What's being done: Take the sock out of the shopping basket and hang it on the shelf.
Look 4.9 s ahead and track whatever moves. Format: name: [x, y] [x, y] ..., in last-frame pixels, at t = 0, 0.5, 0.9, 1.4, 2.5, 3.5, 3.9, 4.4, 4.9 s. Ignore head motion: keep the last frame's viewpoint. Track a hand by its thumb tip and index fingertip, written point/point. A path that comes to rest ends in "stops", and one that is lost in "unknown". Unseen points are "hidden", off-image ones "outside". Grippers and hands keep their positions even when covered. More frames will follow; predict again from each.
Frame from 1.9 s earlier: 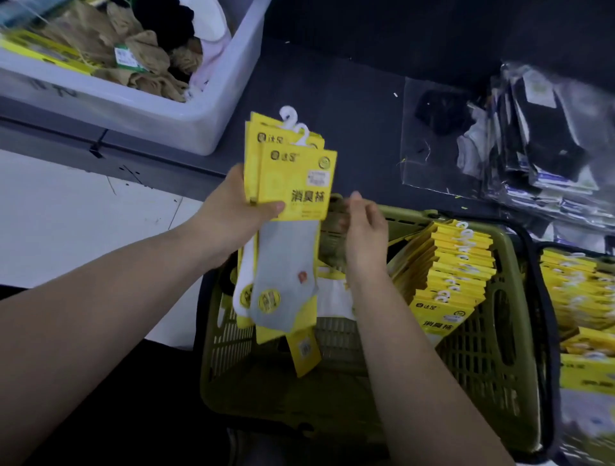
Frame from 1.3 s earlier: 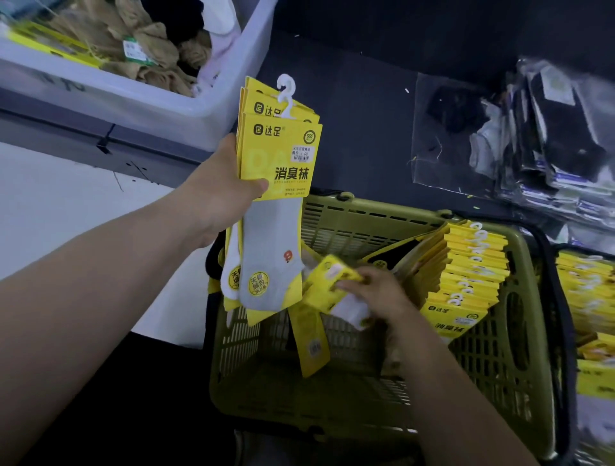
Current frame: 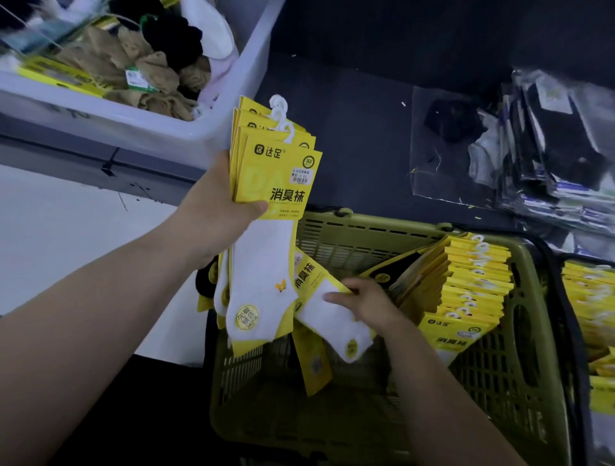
white butterfly socks on yellow card: [223, 267] [163, 252] [139, 257] [153, 264] [160, 276] [178, 281] [178, 286] hidden hidden
white butterfly socks on yellow card: [269, 240] [210, 221] [183, 224] [197, 228] [207, 247] [221, 261] [222, 261] [221, 229] [252, 183]
white butterfly socks on yellow card: [327, 306] [318, 311] [311, 319] [305, 318] [307, 311] [330, 318] [337, 305] [337, 305] hidden
black socks on yellow card: [311, 354] [311, 354] [311, 354] [311, 354] [311, 354] [311, 354] [295, 315] [349, 250] [359, 222]
black socks on yellow card: [207, 277] [144, 255] [121, 258] [135, 263] [143, 274] [156, 285] [157, 286] [161, 260] [239, 249]
left hand: [266, 200]/[253, 157] [218, 177]/[208, 132] [192, 177]/[182, 135] [207, 183]/[198, 143] [213, 199]/[202, 164] [227, 215]/[217, 187] [228, 213]/[217, 186] [234, 185]/[226, 149] [301, 123]/[303, 89]
right hand: [320, 295]/[325, 294] [303, 284]/[308, 285] [284, 275]/[290, 281] [254, 266]/[258, 266] [264, 245]/[269, 248] [271, 261]/[277, 251] [283, 307]/[303, 275] [365, 256]/[347, 231] [373, 155]/[391, 145]

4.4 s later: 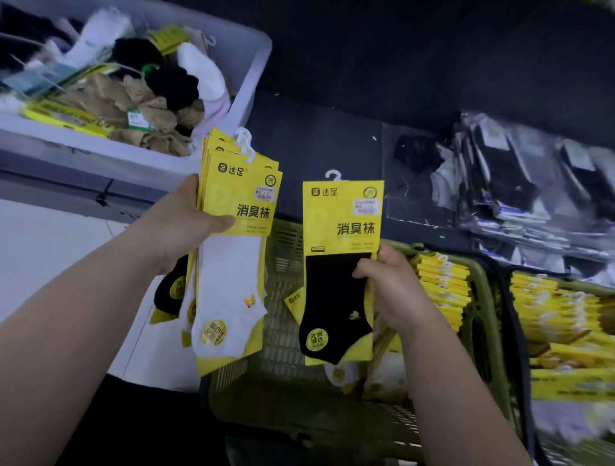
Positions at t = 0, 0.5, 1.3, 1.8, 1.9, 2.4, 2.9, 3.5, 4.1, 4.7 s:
white butterfly socks on yellow card: [234, 258] [286, 235] outside outside outside outside outside outside outside hidden
black socks on yellow card: [339, 271] [352, 249] outside outside outside outside hidden hidden hidden hidden
black socks on yellow card: [170, 286] [251, 275] [471, 150] [461, 6] [468, 5] [562, 2] hidden hidden hidden hidden
left hand: [236, 217]/[228, 185] [301, 174]/[299, 145] outside outside outside outside outside outside outside outside
right hand: [351, 275]/[336, 254] [357, 196]/[370, 188] outside unknown

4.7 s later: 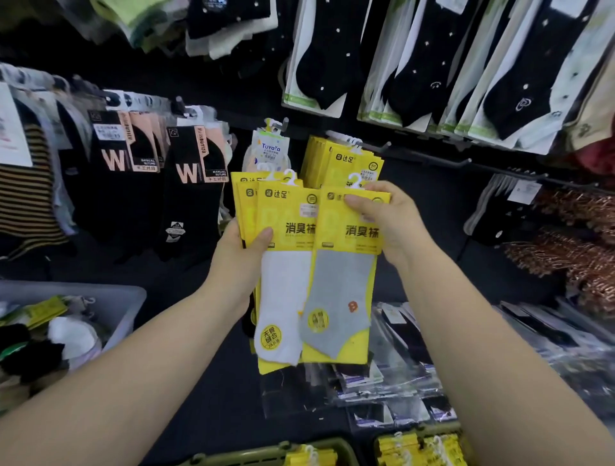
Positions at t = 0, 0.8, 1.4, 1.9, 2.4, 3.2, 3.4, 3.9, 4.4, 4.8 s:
grey socks on yellow card: [344, 274] [354, 226] [353, 177] [353, 177] hidden hidden hidden hidden hidden hidden
white butterfly socks on yellow card: [284, 274] [285, 277] [313, 292] [362, 223] [350, 219] hidden hidden hidden hidden hidden
cream socks on yellow card: hidden hidden hidden [256, 275] [295, 281] [347, 221] [342, 213] [354, 169] hidden hidden
black socks on yellow card: hidden hidden hidden hidden hidden [280, 273] [285, 271] [321, 273] [342, 253] [347, 221]
left hand: [266, 227]/[267, 212] [271, 229]/[273, 216] [295, 229]/[293, 216] [244, 225]/[252, 217] [280, 233]/[290, 217] [269, 236]/[273, 219] [275, 232]/[282, 216] [318, 243]/[326, 233] [327, 240]/[329, 217] [300, 251]/[300, 221]
right hand: [343, 199]/[359, 190] [362, 155]/[360, 153] [320, 194]/[328, 191] [368, 142]/[366, 142] [348, 174]/[348, 179] [363, 156]/[362, 155] [369, 156]/[373, 148] [337, 193]/[337, 186] [373, 172]/[369, 172] [368, 149]/[364, 144]

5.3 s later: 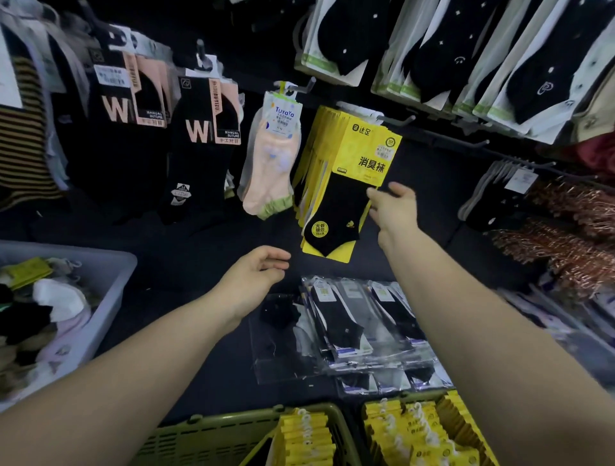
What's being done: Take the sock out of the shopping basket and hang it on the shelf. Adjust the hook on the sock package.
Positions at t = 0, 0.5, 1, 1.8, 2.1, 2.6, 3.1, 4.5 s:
small white plastic hook: hidden hidden hidden hidden hidden outside outside [241, 435]
left hand: [281, 271]/[294, 255] [196, 433]/[209, 425] outside outside outside outside outside outside/[199, 456]
right hand: [367, 191]/[384, 185] [244, 384]/[246, 376] outside outside outside outside outside [240, 429]/[230, 424]

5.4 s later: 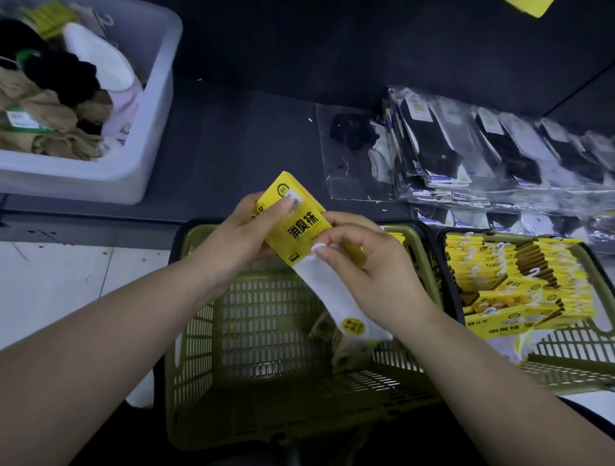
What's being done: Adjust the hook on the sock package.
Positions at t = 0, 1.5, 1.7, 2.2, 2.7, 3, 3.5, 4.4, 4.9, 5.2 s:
white butterfly socks on yellow card: [322, 261] [293, 252] [294, 256] [293, 257] [299, 290] [288, 302] [279, 293] [263, 291] [262, 292] [268, 288]
small white plastic hook: [319, 249] [312, 232] [313, 236] [297, 230] [308, 233] [304, 232] [318, 227] [306, 244] [311, 240] [314, 238]
left hand: [294, 200]/[288, 200] [309, 283]/[282, 161] [307, 291]/[294, 169] [322, 290]/[276, 184] [330, 311]/[315, 224] [320, 312]/[314, 210] [310, 245]/[311, 238] [302, 245]/[299, 245] [303, 243]/[299, 246] [303, 235]/[301, 238]
right hand: [314, 247]/[312, 250] [305, 222]/[304, 222] [307, 227]/[310, 229] [294, 224]/[294, 216] [296, 247]/[295, 231] [288, 240]/[294, 234] [311, 231]/[314, 212] [308, 247]/[307, 247] [303, 245]/[308, 254] [310, 243]/[311, 235]

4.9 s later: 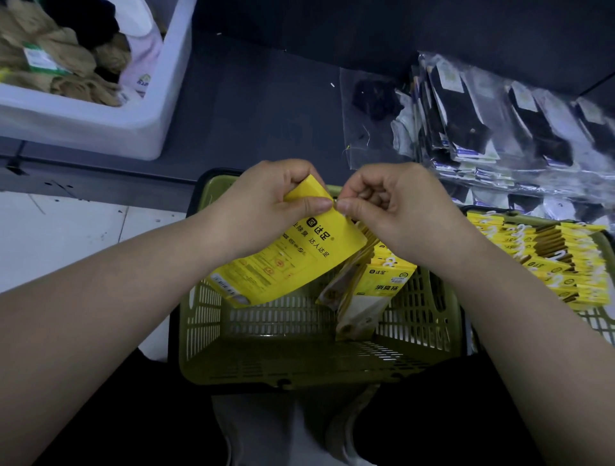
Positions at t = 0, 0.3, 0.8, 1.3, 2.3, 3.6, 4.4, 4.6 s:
white butterfly socks on yellow card: [288, 248] [294, 245] [287, 255] [292, 253] [319, 232] outside outside outside
small white plastic hook: [342, 198] [345, 195] [339, 215] [360, 196] [437, 126] hidden hidden hidden
left hand: [333, 200]/[329, 203] [333, 193]/[331, 195] [331, 200]/[327, 209] [338, 207]/[332, 212] [402, 114]/[396, 108] outside [543, 38]/[594, 21] [418, 188]/[431, 184]
right hand: [332, 204]/[338, 210] [339, 200]/[343, 192] [341, 213]/[340, 220] [336, 225]/[347, 220] [431, 130]/[416, 108] unknown

